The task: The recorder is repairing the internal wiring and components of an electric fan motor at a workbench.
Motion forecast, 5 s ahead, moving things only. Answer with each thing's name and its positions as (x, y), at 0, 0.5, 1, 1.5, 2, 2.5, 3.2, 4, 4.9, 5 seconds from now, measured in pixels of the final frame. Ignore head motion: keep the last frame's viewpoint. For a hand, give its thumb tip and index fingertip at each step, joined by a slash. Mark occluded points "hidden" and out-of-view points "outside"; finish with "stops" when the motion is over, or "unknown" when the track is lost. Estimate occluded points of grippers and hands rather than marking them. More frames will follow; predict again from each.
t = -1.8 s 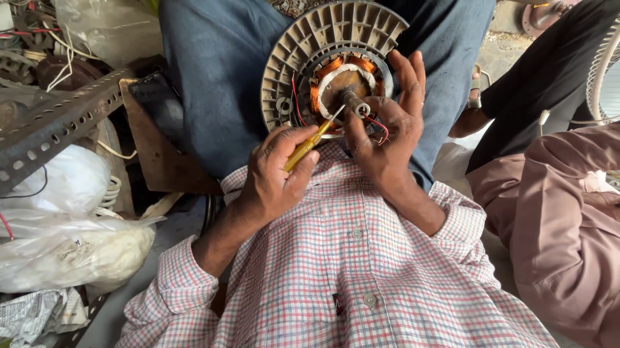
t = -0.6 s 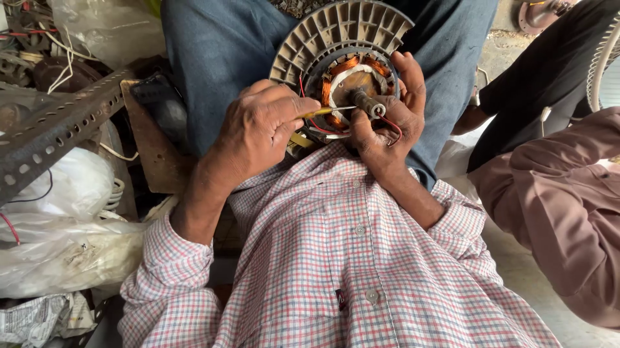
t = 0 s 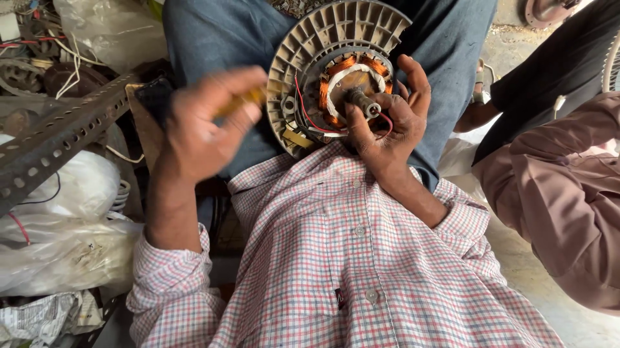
fan motor stator with copper windings and shaft: (353, 89) (356, 96) (356, 93) (355, 97) (356, 101) (357, 98) (357, 96) (363, 99) (356, 98) (354, 99)
red lead wire: (388, 122) (396, 128) (384, 136) (393, 126) (374, 134) (374, 135) (370, 131) (379, 137) (388, 132) (388, 133)
left hand: (262, 114)/(269, 93) outside outside (308, 118)/(305, 107) (286, 123)/(282, 116) (305, 104)/(292, 101) (355, 167)/(352, 155) (333, 139)/(329, 133) (358, 124)/(356, 118) (360, 124)/(360, 118)
right hand: (356, 111)/(367, 101) (361, 114)/(375, 110) (357, 114)/(370, 104) (371, 117)/(384, 102) (339, 153)/(338, 133) (343, 144)/(341, 138) (362, 163)/(366, 162) (368, 136)/(368, 129) (373, 128)/(375, 120) (370, 129)/(374, 119)

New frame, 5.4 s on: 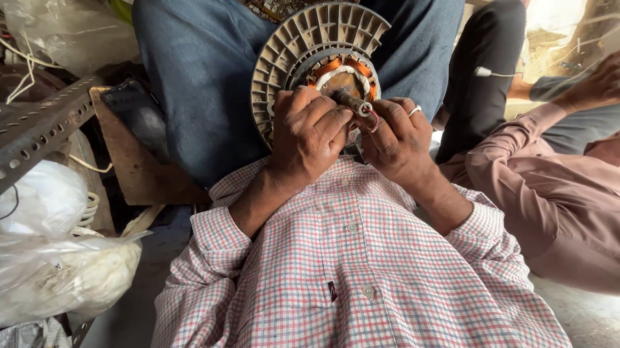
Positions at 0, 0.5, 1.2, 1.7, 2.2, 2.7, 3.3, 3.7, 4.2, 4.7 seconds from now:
fan motor stator with copper windings and shaft: (340, 89) (336, 91) (331, 93) (333, 90) (330, 88) stops
red lead wire: (376, 121) (376, 121) (383, 118) (382, 120) (381, 117) (385, 110) (380, 114) stops
left hand: (348, 114)/(348, 110) (346, 121)/(343, 114) (343, 121)/(339, 113) (342, 122)/(338, 116) (338, 120)/(336, 108) (342, 119)/(338, 108) (339, 118)/(336, 108) (340, 115)/(336, 104) (337, 115)/(334, 105) (333, 125)/(330, 108)
right hand: (361, 118)/(358, 106) (363, 123)/(363, 111) (358, 121)/(366, 103) (358, 118)/(359, 110) (356, 120)/(358, 102) (354, 111)/(357, 110) (352, 113)/(345, 104) (351, 111)/(350, 110) (354, 117)/(348, 105) (347, 107)/(336, 100)

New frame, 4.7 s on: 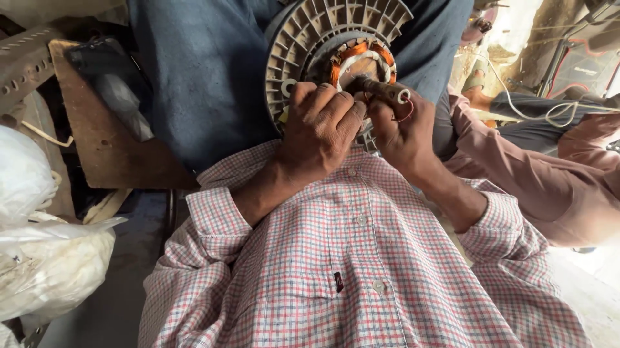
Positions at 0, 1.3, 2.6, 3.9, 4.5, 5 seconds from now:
fan motor stator with copper windings and shaft: (360, 74) (359, 75) (370, 96) stops
red lead wire: (410, 111) (402, 113) (393, 118) (397, 134) (398, 135) (400, 140)
left hand: (363, 118)/(361, 99) (365, 115)/(356, 98) (353, 97)/(343, 90) (365, 112)/(358, 97) (347, 94)/(339, 84) (347, 93)/(342, 88)
right hand: (376, 101)/(365, 92) (366, 112)/(365, 98) (382, 110)/(401, 97) (405, 130)/(420, 118) (403, 120)/(415, 107) (409, 120)/(416, 113)

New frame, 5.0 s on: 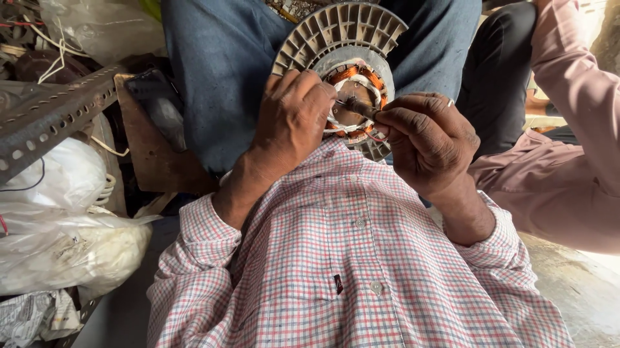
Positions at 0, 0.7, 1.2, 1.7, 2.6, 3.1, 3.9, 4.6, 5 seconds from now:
fan motor stator with copper windings and shaft: (352, 101) (351, 102) (354, 106) (368, 105) (387, 109) stops
red lead wire: (380, 138) (376, 141) (387, 131) (397, 135) (370, 148) (343, 149) (350, 127) (349, 102) (349, 100)
left hand: (333, 97)/(329, 94) (350, 110)/(331, 120) (350, 103)/(337, 115) (348, 113)/(351, 99) (355, 117)/(358, 107) (362, 119)/(374, 101) (364, 119)/(369, 105) (362, 127)/(361, 108) (361, 124)/(355, 106)
right hand: (378, 119)/(383, 112) (366, 126)/(379, 109) (384, 118)/(391, 115) (392, 131)/(406, 120) (388, 151)/(404, 126) (380, 149)/(393, 124) (389, 144)/(402, 121) (380, 147)/(398, 119) (378, 145)/(400, 118)

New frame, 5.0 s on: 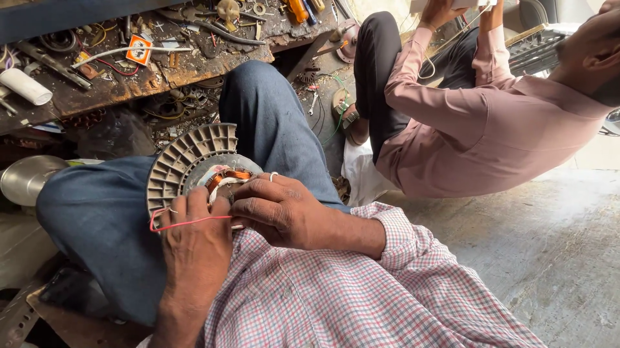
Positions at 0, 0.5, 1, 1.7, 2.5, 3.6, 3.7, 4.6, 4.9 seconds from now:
fan motor stator with copper windings and shaft: (231, 195) (231, 195) (231, 194) (231, 195) (231, 195) (231, 197) (228, 197) (214, 201) (214, 200)
red lead wire: (181, 223) (182, 221) (183, 218) (183, 219) (187, 220) (183, 229) (181, 232) (182, 208) (188, 222)
left hand: (232, 212)/(218, 203) (233, 210)/(226, 209) (233, 212)/(225, 190) (233, 208)/(226, 203) (229, 210)/(222, 193) (230, 202)/(222, 201) (222, 209)/(217, 192) (225, 210)/(214, 200) (221, 206)/(209, 191)
right hand: (235, 232)/(230, 208) (237, 230)/(233, 208) (237, 229)/(235, 208) (237, 230)/(233, 209) (239, 222)/(238, 204) (243, 217)/(235, 206) (244, 217)/(235, 204) (229, 221)/(218, 208) (227, 219)/(222, 210)

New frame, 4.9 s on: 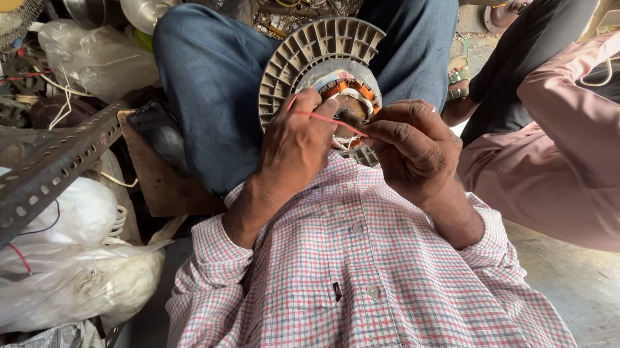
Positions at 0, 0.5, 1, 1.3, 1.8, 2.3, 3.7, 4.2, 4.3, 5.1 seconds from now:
red lead wire: (323, 118) (324, 119) (321, 139) (332, 121) (327, 99) (323, 100) (333, 101) stops
left hand: (335, 121)/(332, 99) (345, 120)/(334, 121) (354, 126)/(336, 126) (327, 119)/(330, 116) (331, 122)/(339, 118) (344, 122)/(345, 118) (312, 113)/(314, 103) (331, 124)/(329, 107) (331, 126)/(330, 108) (331, 116)/(342, 86)
right hand: (361, 136)/(367, 124) (360, 135)/(371, 128) (367, 128)/(377, 124) (374, 145)/(394, 115) (339, 143)/(343, 125) (342, 137)/(344, 125) (346, 141)/(351, 123) (335, 142)/(341, 121) (337, 137)/(340, 120) (336, 136)/(341, 123)

